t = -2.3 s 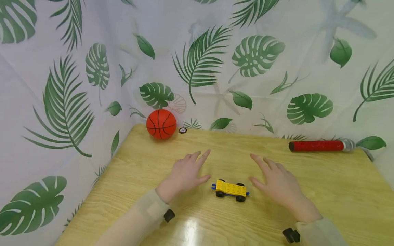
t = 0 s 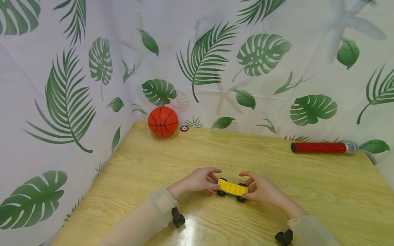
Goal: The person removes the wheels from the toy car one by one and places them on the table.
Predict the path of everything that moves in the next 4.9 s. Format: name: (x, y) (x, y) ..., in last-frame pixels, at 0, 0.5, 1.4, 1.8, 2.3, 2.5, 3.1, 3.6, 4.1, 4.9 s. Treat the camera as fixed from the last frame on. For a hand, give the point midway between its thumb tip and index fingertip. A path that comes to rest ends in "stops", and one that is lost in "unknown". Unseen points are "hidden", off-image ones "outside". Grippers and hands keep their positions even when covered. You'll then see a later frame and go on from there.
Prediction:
yellow and blue toy car: (233, 189) (231, 181) (231, 176) (232, 172) (229, 167) (229, 167) (228, 166) (226, 167) (225, 167) (229, 173)
black toy wheel: (223, 180) (223, 172) (226, 164) (225, 159) (228, 153) (228, 153) (229, 152) (229, 154) (231, 154) (237, 162)
black toy wheel: (243, 184) (242, 179) (244, 175) (243, 174) (241, 173) (240, 172) (240, 174) (236, 176) (236, 178) (235, 187)
left hand: (226, 175) (225, 170) (226, 163) (225, 158) (226, 154) (227, 154) (228, 154) (228, 153) (227, 153) (231, 156)
right hand: (243, 180) (242, 177) (241, 174) (240, 172) (237, 170) (237, 170) (236, 171) (236, 171) (240, 165) (242, 157)

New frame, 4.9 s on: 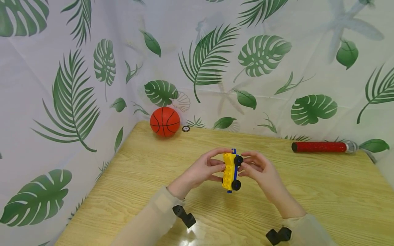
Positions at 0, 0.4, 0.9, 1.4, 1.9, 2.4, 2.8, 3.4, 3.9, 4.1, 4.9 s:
yellow and blue toy car: (230, 172) (230, 172) (230, 175) (230, 174) (229, 176) (230, 179) (229, 180) (227, 178) (227, 176) (225, 175) (222, 173)
black toy wheel: (238, 161) (238, 161) (237, 164) (236, 164) (237, 165) (238, 169) (240, 169) (239, 167) (239, 165) (241, 164) (248, 165)
black toy wheel: (236, 185) (235, 186) (232, 188) (231, 188) (231, 189) (231, 192) (232, 188) (230, 189) (229, 187) (228, 186) (225, 184)
left hand: (232, 155) (233, 157) (234, 159) (234, 159) (235, 162) (236, 164) (235, 165) (232, 162) (232, 160) (230, 159) (227, 157)
right hand: (243, 156) (242, 157) (239, 157) (239, 159) (240, 163) (241, 166) (241, 168) (242, 165) (240, 159) (242, 159) (249, 161)

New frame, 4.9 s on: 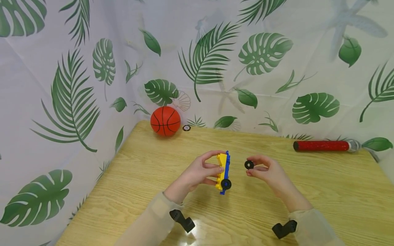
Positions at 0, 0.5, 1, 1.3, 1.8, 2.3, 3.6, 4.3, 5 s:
yellow and blue toy car: (223, 172) (221, 171) (221, 171) (221, 171) (220, 171) (220, 170) (220, 165) stops
black toy wheel: (249, 165) (251, 169) (251, 172) (251, 174) (251, 177) (251, 176) (250, 177) (250, 177) hidden
black toy wheel: (226, 184) (224, 183) (224, 184) (224, 183) (223, 183) (223, 182) (226, 177) stops
right hand: (250, 161) (253, 164) (253, 168) (254, 170) (254, 171) (256, 171) (252, 159) (247, 158) (241, 159)

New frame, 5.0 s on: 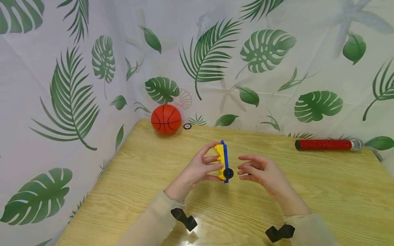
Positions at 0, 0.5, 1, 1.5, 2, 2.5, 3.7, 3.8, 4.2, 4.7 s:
black toy wheel: (228, 174) (230, 173) (230, 173) (230, 174) (230, 174) (231, 175) (232, 175) (232, 175) (235, 174) (238, 167)
right hand: (243, 158) (239, 161) (234, 165) (234, 167) (234, 169) (234, 171) (235, 170) (235, 170) (237, 171) (239, 163)

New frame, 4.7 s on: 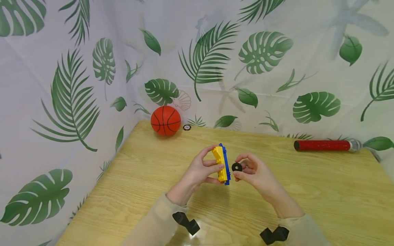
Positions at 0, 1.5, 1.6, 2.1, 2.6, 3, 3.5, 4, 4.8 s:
black toy wheel: (237, 167) (253, 164) (254, 164) (261, 165) (268, 168) (270, 171) (270, 175) (268, 176) (267, 179)
right hand: (238, 164) (252, 161) (254, 161) (262, 161) (267, 162) (268, 167) (271, 169) (270, 171) (273, 172)

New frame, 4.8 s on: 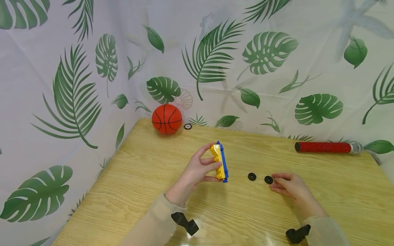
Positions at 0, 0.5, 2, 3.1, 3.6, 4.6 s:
yellow and blue toy car: (220, 162) (219, 161) (220, 159) (224, 160) (224, 161) (228, 166)
left hand: (222, 150) (222, 149) (223, 149) (227, 153) (227, 155) (230, 160)
right hand: (274, 173) (276, 165) (266, 153) (262, 153) (260, 155) (248, 155)

